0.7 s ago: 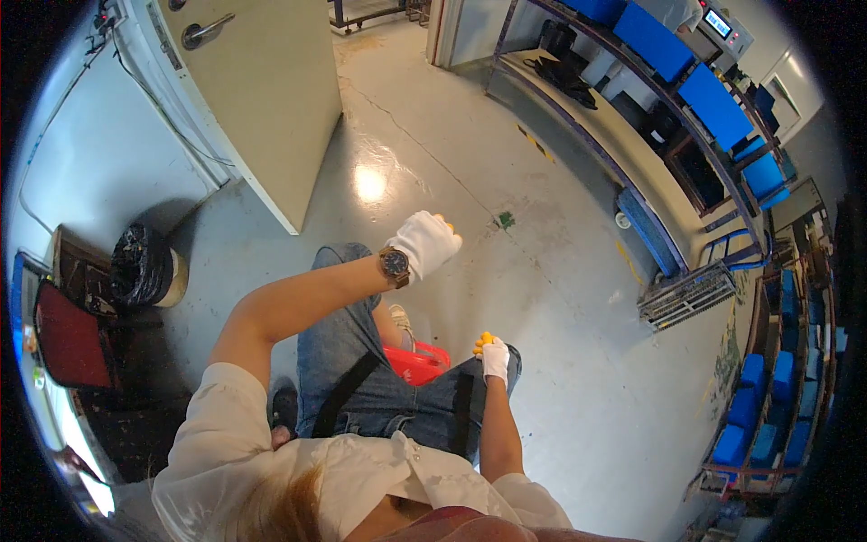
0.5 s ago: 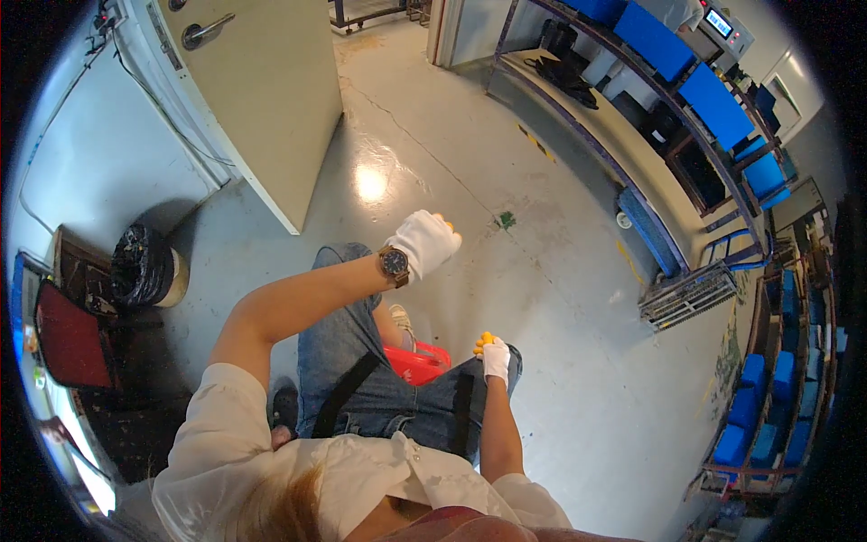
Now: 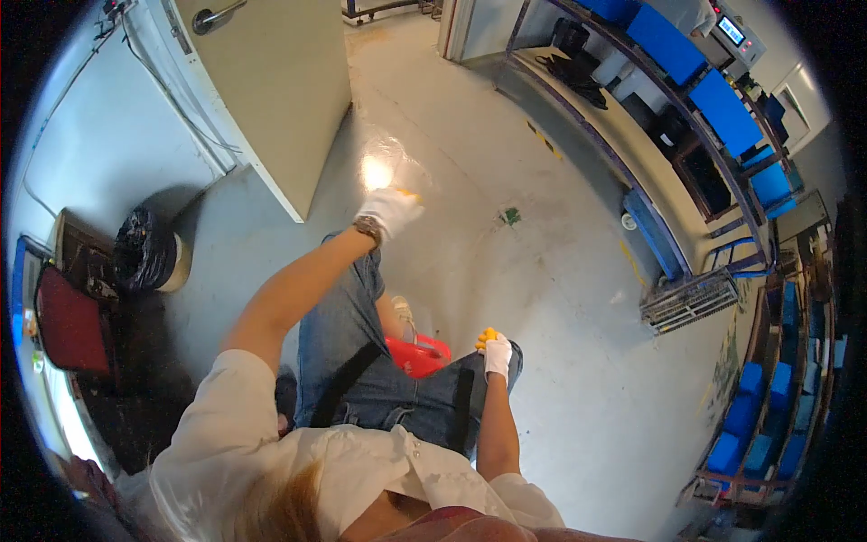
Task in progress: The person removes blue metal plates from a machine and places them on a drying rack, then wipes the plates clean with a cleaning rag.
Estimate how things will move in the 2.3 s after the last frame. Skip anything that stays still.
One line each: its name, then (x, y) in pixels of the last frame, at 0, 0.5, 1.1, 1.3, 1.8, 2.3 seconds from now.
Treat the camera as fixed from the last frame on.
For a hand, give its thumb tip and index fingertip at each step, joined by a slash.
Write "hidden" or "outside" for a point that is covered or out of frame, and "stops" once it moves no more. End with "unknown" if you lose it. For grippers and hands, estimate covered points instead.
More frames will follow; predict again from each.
left hand: (407, 216)/(402, 213) (362, 250)/(361, 250) (363, 234)/(354, 238) stops

